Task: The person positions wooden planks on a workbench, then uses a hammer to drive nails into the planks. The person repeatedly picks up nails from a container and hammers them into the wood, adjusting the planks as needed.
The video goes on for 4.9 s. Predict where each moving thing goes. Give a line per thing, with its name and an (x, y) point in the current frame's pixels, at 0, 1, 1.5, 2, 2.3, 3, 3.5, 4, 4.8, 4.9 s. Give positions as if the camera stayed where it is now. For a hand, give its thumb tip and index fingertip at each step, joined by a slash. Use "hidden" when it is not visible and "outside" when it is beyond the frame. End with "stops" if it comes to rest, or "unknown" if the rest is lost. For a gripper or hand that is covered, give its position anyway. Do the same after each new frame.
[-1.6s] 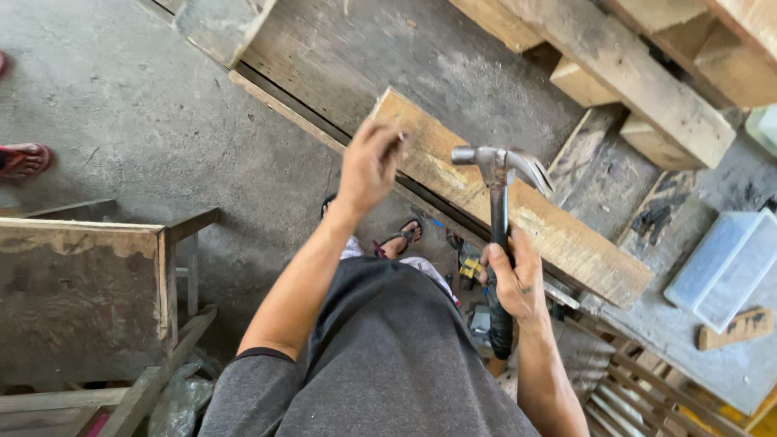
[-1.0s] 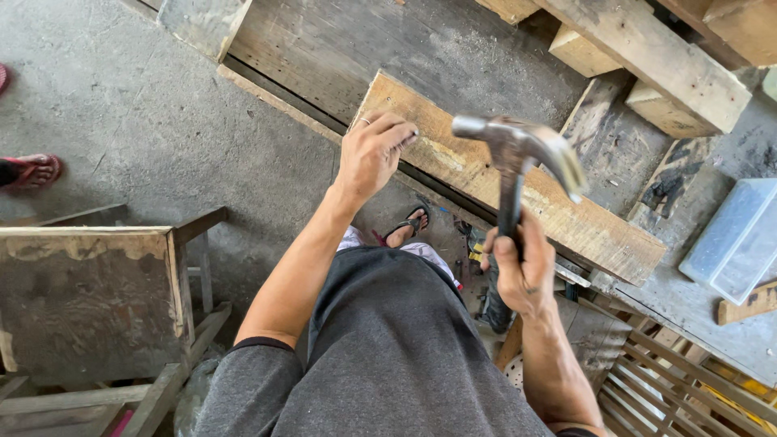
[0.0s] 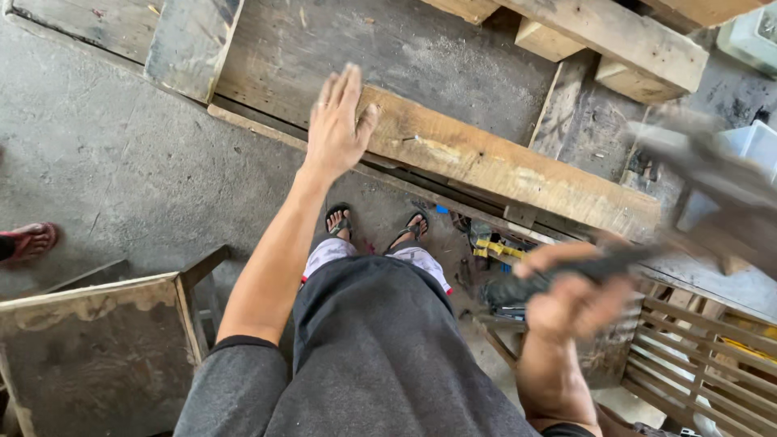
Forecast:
claw hammer: (649, 249) (621, 236) (623, 279) (500, 216) (479, 250) (565, 323) (696, 219) (696, 219) hidden hidden
long wooden plank assembly: (498, 166) (498, 166) (498, 166) (498, 166) (498, 166) (498, 166) (498, 166) (601, 67) outside outside
left hand: (373, 109)/(355, 68) (364, 116)/(360, 80) (366, 116)/(363, 80) (363, 111)/(360, 77) (354, 112)/(350, 81) (440, 155)/(437, 116) (316, 114)/(253, 101) (338, 16)/outside outside outside
right hand: (582, 289)/(589, 249) (571, 261)/(569, 249) (600, 274)/(602, 259) (482, 247)/(481, 243) (467, 266)/(474, 266) (526, 310)/(526, 314) (606, 211)/(623, 202) (682, 157)/(676, 150) (642, 19)/(650, 1) (544, 12)/outside

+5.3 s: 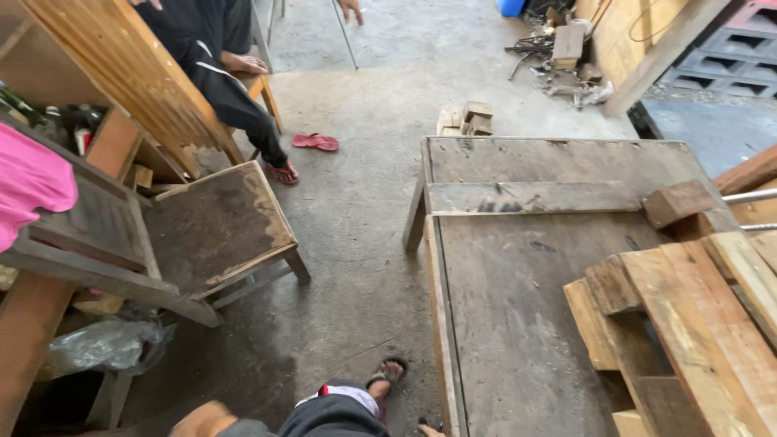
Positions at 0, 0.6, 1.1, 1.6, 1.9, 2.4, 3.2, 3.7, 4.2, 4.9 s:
pale wooden block with a crack: (450, 118) (450, 118) (450, 118) (450, 118) (450, 118) (450, 118) (460, 126) (441, 84) (455, 101) (493, 149)
pale wooden block: (450, 131) (450, 131) (450, 131) (450, 131) (450, 131) (450, 131) (467, 143) (445, 115) (484, 115) (493, 211)
tan grainy wooden block: hidden (461, 163) (461, 163) (461, 163) (461, 163) (461, 163) (464, 167) (429, 154) (369, 193) (317, 259)
left hand: (277, 427)/(276, 407) (285, 283)/(279, 280) (312, 251)/(309, 247) (338, 135)/(332, 140) (391, 93)/(389, 95) (467, 108)/(485, 108) (469, 136)/(493, 142) (439, 95)/(468, 108) (461, 105)/(502, 100) (458, 191)/(519, 204)
right hand: (407, 385)/(407, 377) (373, 316)/(380, 312) (371, 233)/(376, 224) (399, 114)/(403, 113) (442, 108)/(442, 115) (466, 131)/(488, 139) (471, 151)/(496, 154) (435, 129)/(455, 151) (383, 162)/(365, 192) (339, 234)/(305, 263)

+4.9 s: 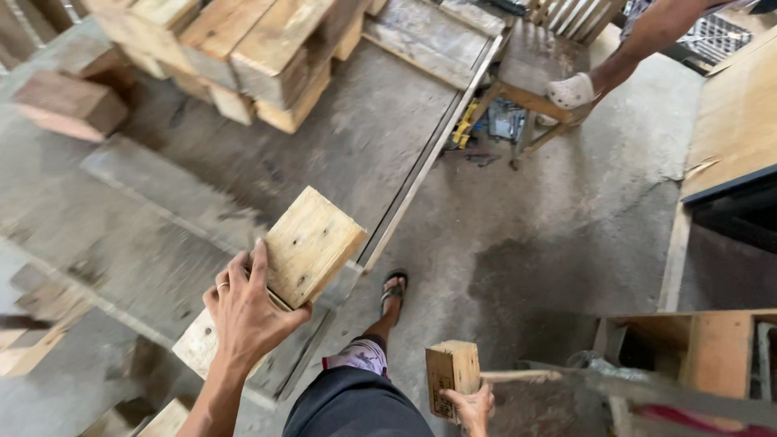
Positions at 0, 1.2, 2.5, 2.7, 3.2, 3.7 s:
pale wooden block with a crack: (209, 342) (363, 165) (388, 151) (382, 162) (376, 182) (383, 149)
pale wooden block: (308, 245) (412, 117) (428, 90) stops
tan grainy wooden block: (453, 378) (464, 81) (459, 76) (456, 78) (454, 81) (446, 83)
left hand: (306, 315)/(259, 242) (415, 167)/(379, 116) (397, 190)/(358, 138) (388, 205)/(347, 163) (392, 224)/(334, 189) (425, 110)/(389, 115)
right hand: (435, 380)/(479, 368) (495, 80)/(478, 33) (481, 70)/(449, 37) (481, 71)/(449, 37) (478, 73)/(448, 37) (471, 88)/(454, 47)

